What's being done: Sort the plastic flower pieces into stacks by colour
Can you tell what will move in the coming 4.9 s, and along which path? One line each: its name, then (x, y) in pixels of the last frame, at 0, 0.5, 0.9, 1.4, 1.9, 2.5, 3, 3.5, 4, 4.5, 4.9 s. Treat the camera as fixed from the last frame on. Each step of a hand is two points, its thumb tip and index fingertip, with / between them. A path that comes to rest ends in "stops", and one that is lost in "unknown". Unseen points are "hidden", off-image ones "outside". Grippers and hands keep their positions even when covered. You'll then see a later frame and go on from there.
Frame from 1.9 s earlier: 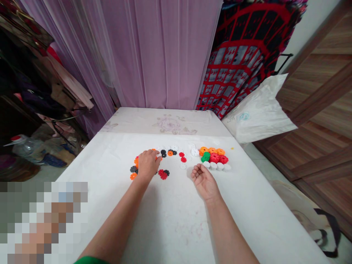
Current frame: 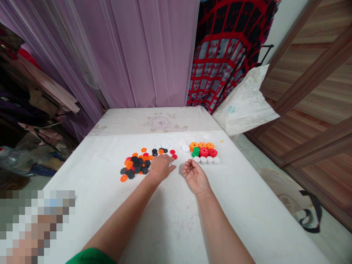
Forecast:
small red flower piece: (172, 152) (172, 152) (172, 152) (172, 151) (165, 156) hidden hidden hidden hidden hidden hidden
left hand: (175, 166)/(173, 162) (167, 158)/(174, 157) (158, 162)/(166, 162) (173, 153)/(170, 150) (165, 158)/(163, 155) (168, 155)/(167, 153) (170, 155)/(169, 152) (174, 166)/(175, 161) (174, 167)/(174, 163) (175, 169)/(174, 161) (177, 155)/(179, 153)

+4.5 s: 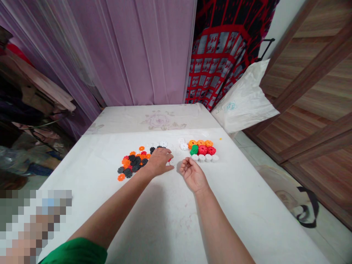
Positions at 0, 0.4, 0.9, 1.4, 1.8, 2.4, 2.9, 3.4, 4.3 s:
left hand: (173, 167)/(172, 160) (175, 153)/(177, 151) (178, 154)/(176, 151) (176, 155)/(175, 151) (178, 154)/(177, 151) (173, 164)/(172, 160) (172, 166)/(171, 161) (171, 150)/(171, 149) (173, 153)/(172, 150)

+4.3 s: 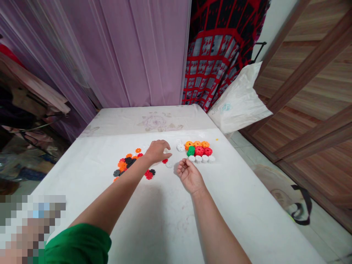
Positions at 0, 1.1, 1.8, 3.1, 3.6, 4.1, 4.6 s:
small white flower piece: hidden hidden hidden (145, 153) (165, 159) (169, 163) (170, 164)
left hand: (170, 155)/(169, 152) (148, 151)/(152, 149) (137, 157)/(143, 155) (146, 153)/(143, 152) (165, 162)/(165, 158) (169, 166)/(169, 161) (162, 157)/(161, 150)

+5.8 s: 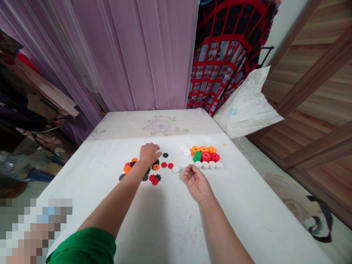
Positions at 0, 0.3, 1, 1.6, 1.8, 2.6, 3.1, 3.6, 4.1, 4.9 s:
large white flower piece: (166, 150) (166, 150) (166, 150) (166, 150) (166, 150) (166, 150) (166, 150) (166, 150) (167, 148) (177, 151)
small white flower piece: (158, 150) (159, 150) (159, 150) (175, 167) (175, 169) (175, 168) (176, 169) (176, 169) (176, 169) hidden
left hand: (161, 152)/(158, 150) (160, 153)/(158, 150) (160, 153)/(159, 149) (174, 170)/(176, 165) (175, 171)/(176, 166) (176, 173)/(178, 165) (163, 152)/(163, 149) (164, 151)/(165, 146) (166, 149)/(165, 148) (178, 156)/(176, 150)

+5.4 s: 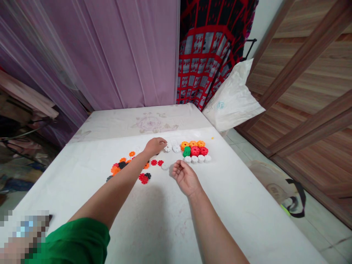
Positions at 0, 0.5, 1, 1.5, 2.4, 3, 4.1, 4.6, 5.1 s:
large white flower piece: (167, 147) (176, 147) stops
left hand: (166, 145)/(167, 145) (173, 144)/(174, 145) (177, 153)/(176, 145) (177, 154)/(177, 146) (163, 151)/(160, 148) (162, 164)/(163, 160) (141, 151)/(142, 150) (152, 150)/(149, 147) (156, 154)/(155, 151)

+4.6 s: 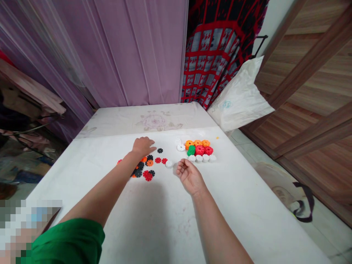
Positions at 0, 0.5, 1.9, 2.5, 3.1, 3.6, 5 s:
small white flower piece: (153, 145) (157, 151) (169, 164) (169, 164) hidden hidden hidden
small white flower piece: hidden hidden (154, 145) (154, 143) (168, 162) stops
small white flower piece: hidden hidden hidden hidden (149, 147) (149, 147) (156, 151)
left hand: (156, 148)/(153, 145) (160, 152)/(159, 148) (155, 147)/(154, 144) (157, 147)/(155, 144) (167, 166)/(168, 161) (170, 167)/(169, 160) (159, 154)/(159, 151)

